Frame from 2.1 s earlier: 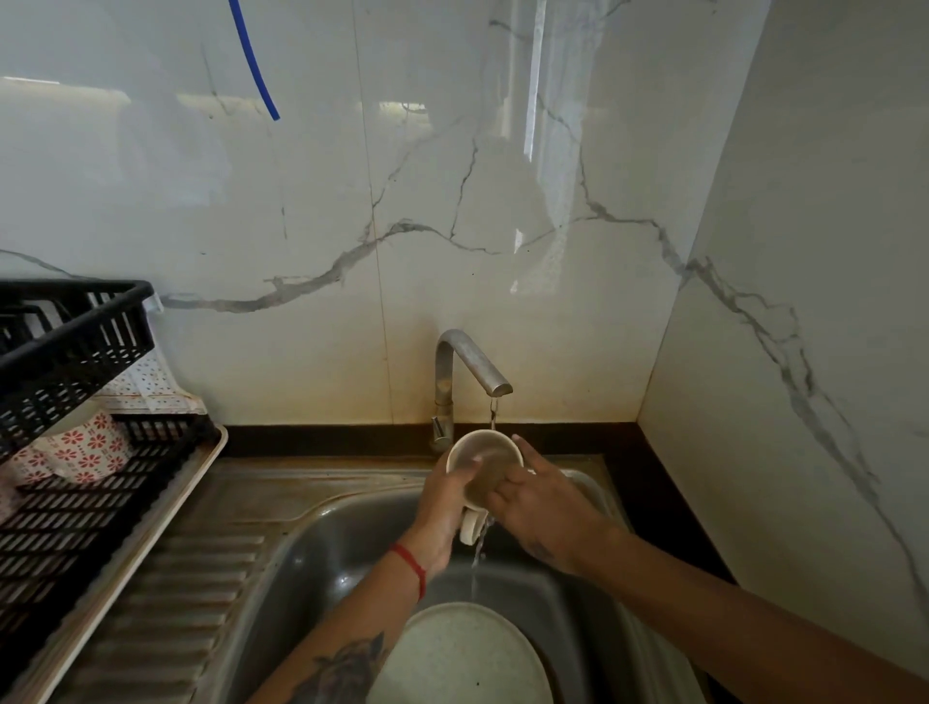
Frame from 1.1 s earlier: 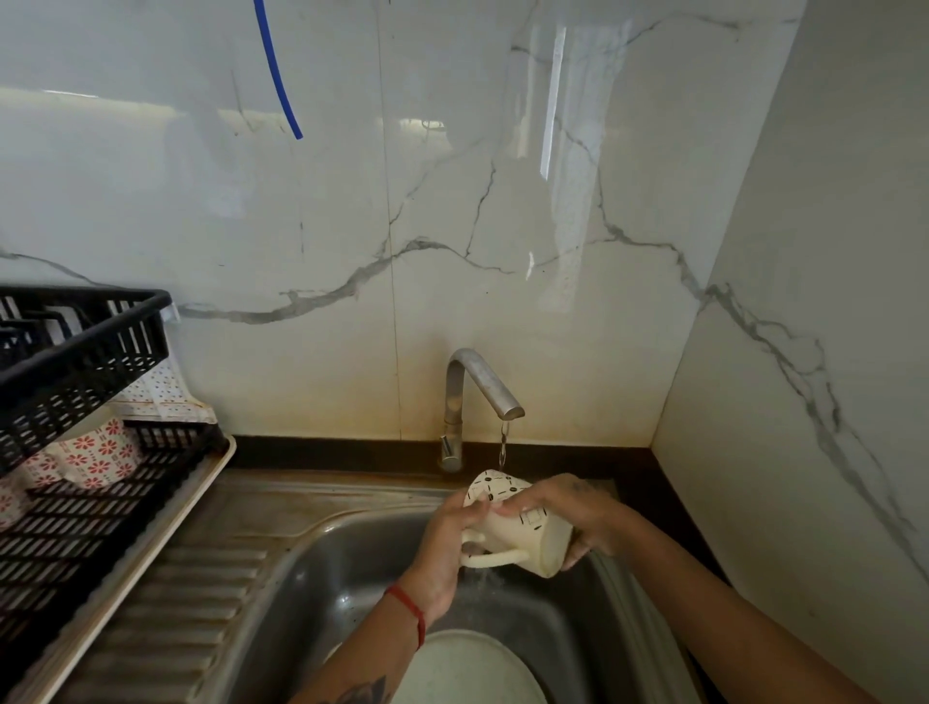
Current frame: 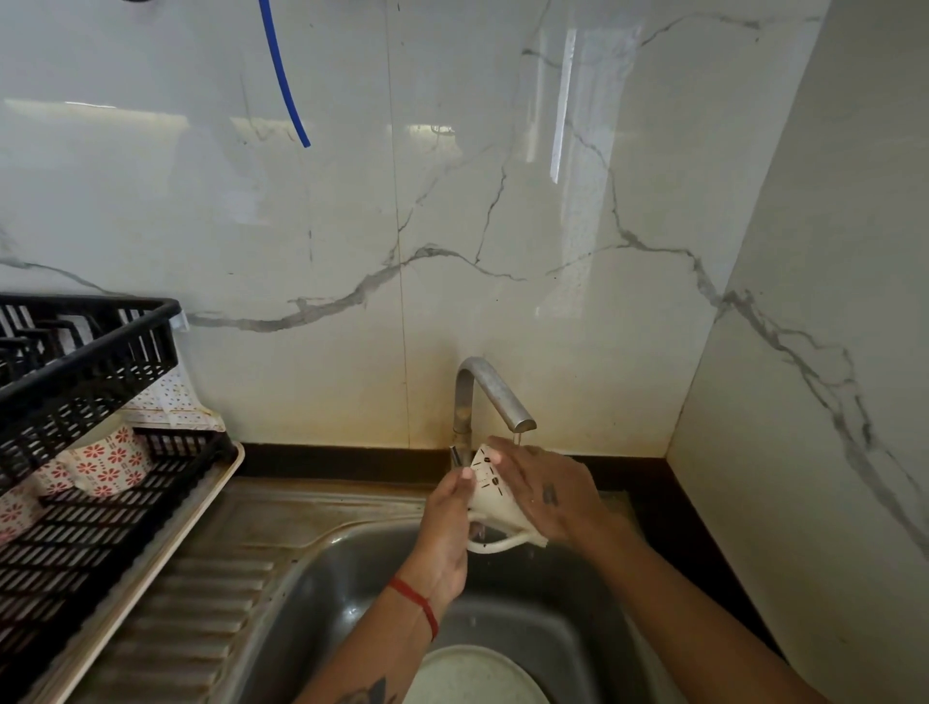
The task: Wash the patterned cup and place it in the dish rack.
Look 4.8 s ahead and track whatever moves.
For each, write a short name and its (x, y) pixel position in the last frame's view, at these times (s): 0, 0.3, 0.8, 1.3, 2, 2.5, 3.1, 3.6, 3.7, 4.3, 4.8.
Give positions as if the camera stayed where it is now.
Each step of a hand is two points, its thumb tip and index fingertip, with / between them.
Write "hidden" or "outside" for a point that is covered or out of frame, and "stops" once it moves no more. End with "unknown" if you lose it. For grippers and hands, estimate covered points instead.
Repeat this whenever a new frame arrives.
white mug with black pattern: (504, 501) (494, 510) (490, 513) (489, 510) (490, 526) (495, 507) (494, 497) (502, 502) (516, 491) (491, 510) (513, 500)
left hand: (470, 469)/(490, 467) (461, 476)/(483, 476) (498, 504)/(502, 473) (505, 506)/(508, 472) (500, 513)/(506, 499) (512, 491)/(489, 480) (470, 470)/(515, 478) (482, 494)/(515, 505) (507, 517)/(505, 497) (482, 474)/(492, 492) (549, 527)/(489, 448)
right hand: (486, 466)/(484, 428) (473, 520)/(465, 451) (473, 549)/(459, 459) (473, 551)/(451, 455) (465, 578)/(477, 455) (471, 540)/(501, 438) (472, 521)/(463, 469) (488, 520)/(503, 455) (467, 534)/(473, 466) (505, 554)/(544, 473) (500, 554)/(518, 484)

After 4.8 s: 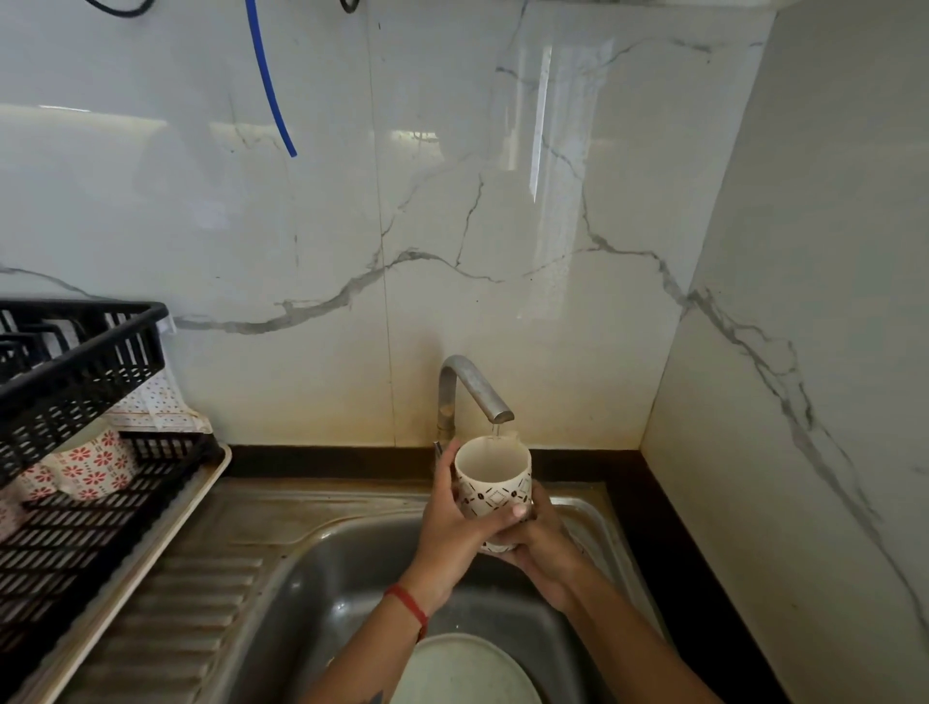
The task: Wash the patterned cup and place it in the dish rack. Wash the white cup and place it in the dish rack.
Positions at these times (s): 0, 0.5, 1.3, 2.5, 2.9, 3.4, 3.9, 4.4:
white mug with black pattern: (493, 488) (507, 507) (497, 532) (109, 523) (59, 522) (38, 527) (46, 517) (39, 514)
left hand: (526, 510)/(470, 439) (494, 456)/(513, 475) (484, 513)/(482, 524) (54, 606)/(11, 585) (53, 594)/outside (88, 599)/(34, 565) (93, 610)/(48, 563) outside/(202, 640)
right hand: (482, 539)/(499, 474) (485, 507)/(519, 509) (521, 529)/(524, 542) (40, 575)/(113, 489) outside/(62, 484) outside/(64, 476) (46, 538)/(72, 477) (278, 633)/(274, 595)

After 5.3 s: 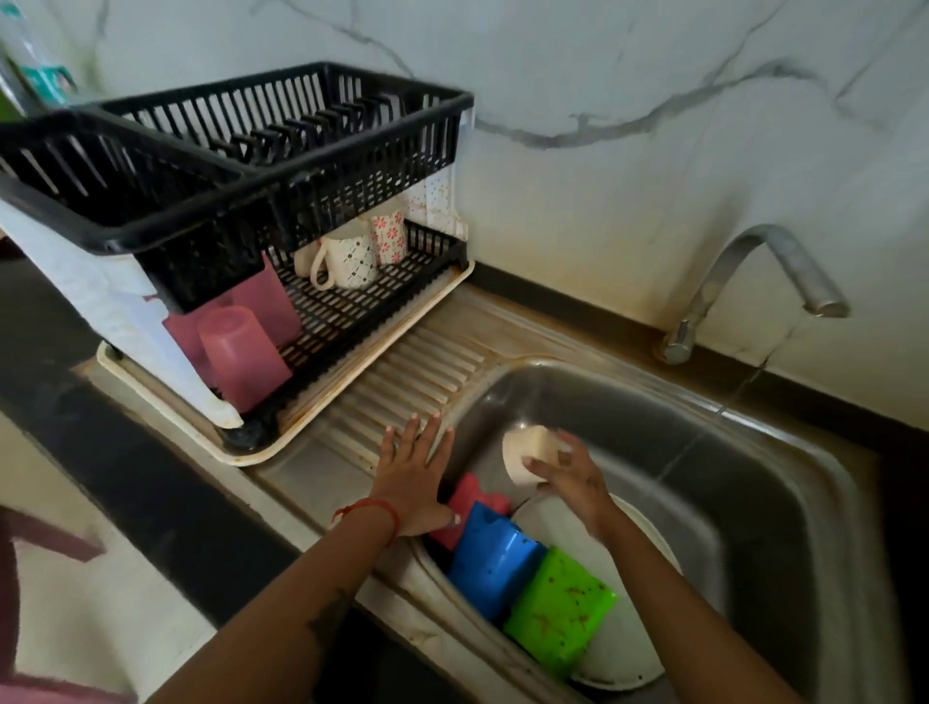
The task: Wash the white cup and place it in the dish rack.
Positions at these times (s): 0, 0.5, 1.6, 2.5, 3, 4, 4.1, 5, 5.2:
small white cup: (531, 454) (674, 435) (792, 375) (778, 374) (750, 403) (789, 373) (775, 377) (749, 380) (746, 398)
left hand: (458, 509)/(449, 418) (639, 405)/(622, 401) (756, 359)/(774, 333) (765, 356)/(775, 339) (742, 367)/(757, 360) (782, 342)/(804, 335) (775, 336)/(792, 335) (736, 355)/(757, 342) (732, 380)/(758, 369)
right hand: (525, 461)/(549, 431) (714, 434)/(655, 435) (734, 393)/(753, 362) (731, 409)/(726, 355) (740, 444)/(730, 399) (732, 399)/(737, 350) (741, 412)/(728, 361) (734, 433)/(722, 375) (715, 435)/(708, 391)

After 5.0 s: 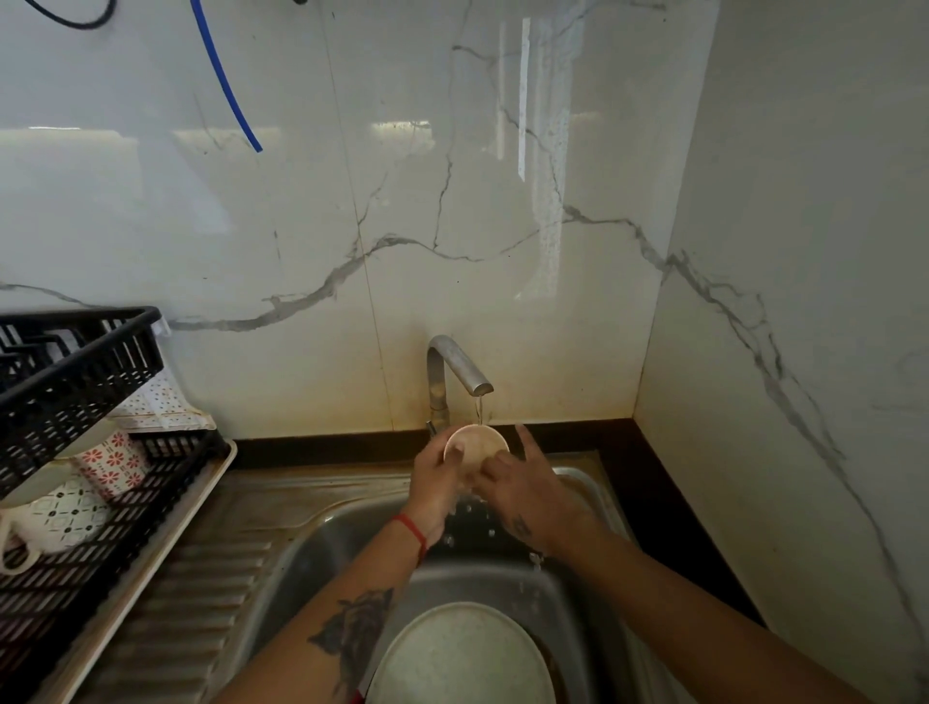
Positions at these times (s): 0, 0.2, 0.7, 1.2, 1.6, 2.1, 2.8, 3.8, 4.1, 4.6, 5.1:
small white cup: (476, 453) (482, 468) (487, 465) (465, 452) (466, 456) (476, 459) (487, 429) (479, 440) (471, 479) (462, 533) (327, 569)
left hand: (459, 439)/(469, 421) (467, 459)/(480, 441) (460, 428)/(484, 440) (461, 441)/(475, 422) (469, 458)/(478, 434) (474, 456)/(480, 437) (453, 429)/(478, 431) (447, 419)/(462, 415) (456, 455)/(483, 462) (410, 525)/(420, 520) (178, 606)/(172, 568)
right hand: (493, 498)/(462, 456) (480, 508)/(461, 474) (478, 419)/(487, 428) (446, 477)/(436, 412) (458, 489)/(439, 421) (464, 488)/(449, 412) (450, 462)/(453, 412) (498, 419)/(470, 432) (454, 472)/(483, 438) (444, 542)/(465, 486) (311, 597)/(335, 528)

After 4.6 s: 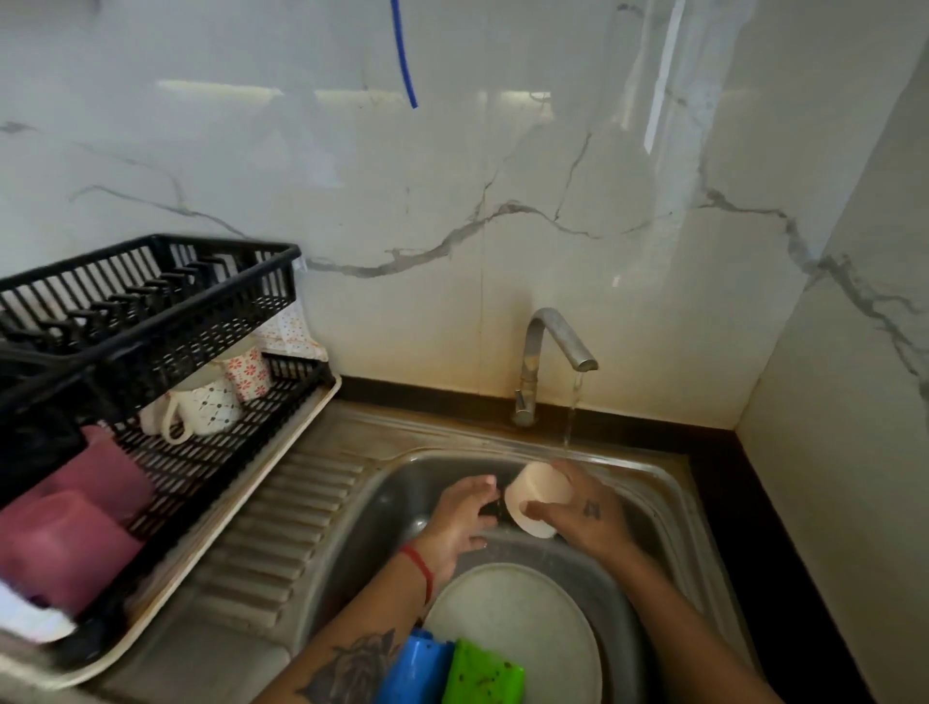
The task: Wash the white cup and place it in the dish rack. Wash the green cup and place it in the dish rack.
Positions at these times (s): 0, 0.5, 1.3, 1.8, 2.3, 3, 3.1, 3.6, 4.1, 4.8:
small white cup: (539, 499) (414, 499) (242, 391) (253, 399) stops
green plastic cup: (483, 676) (483, 676) (483, 676) (483, 676) (483, 676) (483, 676) (477, 702) outside (539, 510) (553, 405)
left hand: (491, 480)/(499, 478) (294, 497)/(292, 466) (246, 484)/(217, 444) (259, 493)/(237, 437) (267, 498)/(244, 441) (379, 689)/(374, 595) (381, 691)/(373, 592) (422, 678)/(419, 603) (547, 511)/(528, 474) (555, 420)/(535, 400)
right hand: (521, 503)/(547, 457) (397, 519)/(423, 466) (229, 412)/(256, 361) (251, 406)/(268, 374) (260, 413)/(263, 392) (458, 650)/(488, 589) (463, 673)/(489, 628) (499, 663)/(520, 695) (546, 507)/(538, 505) (552, 449)/(539, 422)

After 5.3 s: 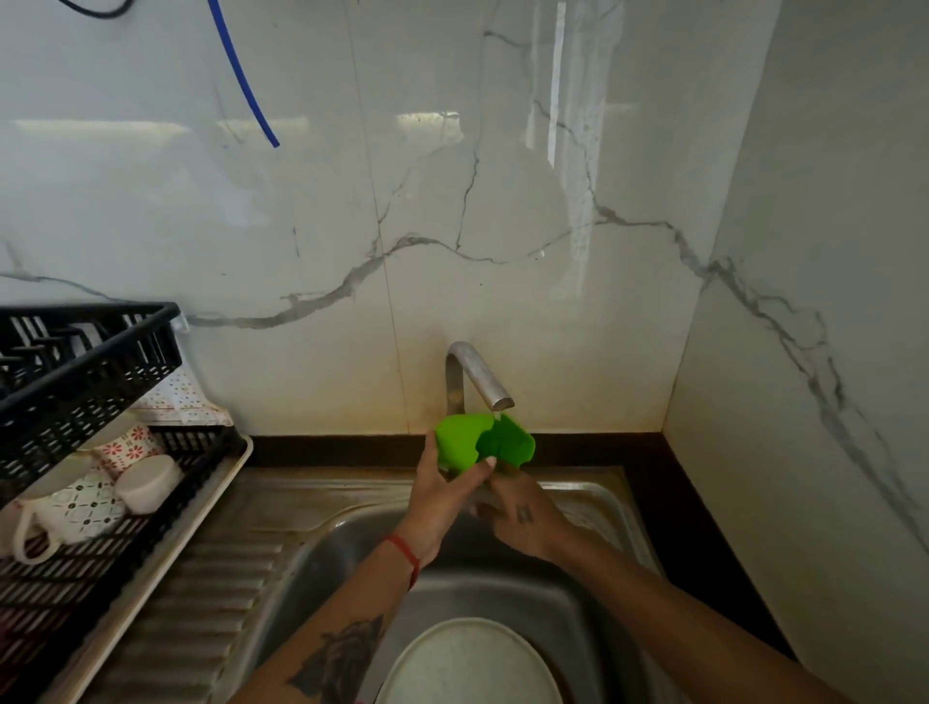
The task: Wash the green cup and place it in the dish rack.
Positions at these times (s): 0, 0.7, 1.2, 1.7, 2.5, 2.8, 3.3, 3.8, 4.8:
green plastic cup: (485, 443) (483, 455) (480, 462) (477, 449) (483, 454) (489, 463) (489, 456) stops
left hand: (493, 460)/(462, 423) (481, 456)/(455, 441) (484, 455)/(453, 434) (488, 455)/(444, 430) (488, 462)/(460, 430) (479, 452)/(454, 426) (485, 453)/(463, 416) (486, 459)/(455, 420) (477, 451)/(471, 412)
right hand: (475, 504)/(458, 473) (461, 493)/(454, 484) (495, 515)/(479, 485) (472, 491)/(459, 479) (454, 496)/(440, 482) (483, 524)/(486, 503) (461, 507)/(451, 499) (490, 499)/(479, 488) (484, 495)/(475, 448)

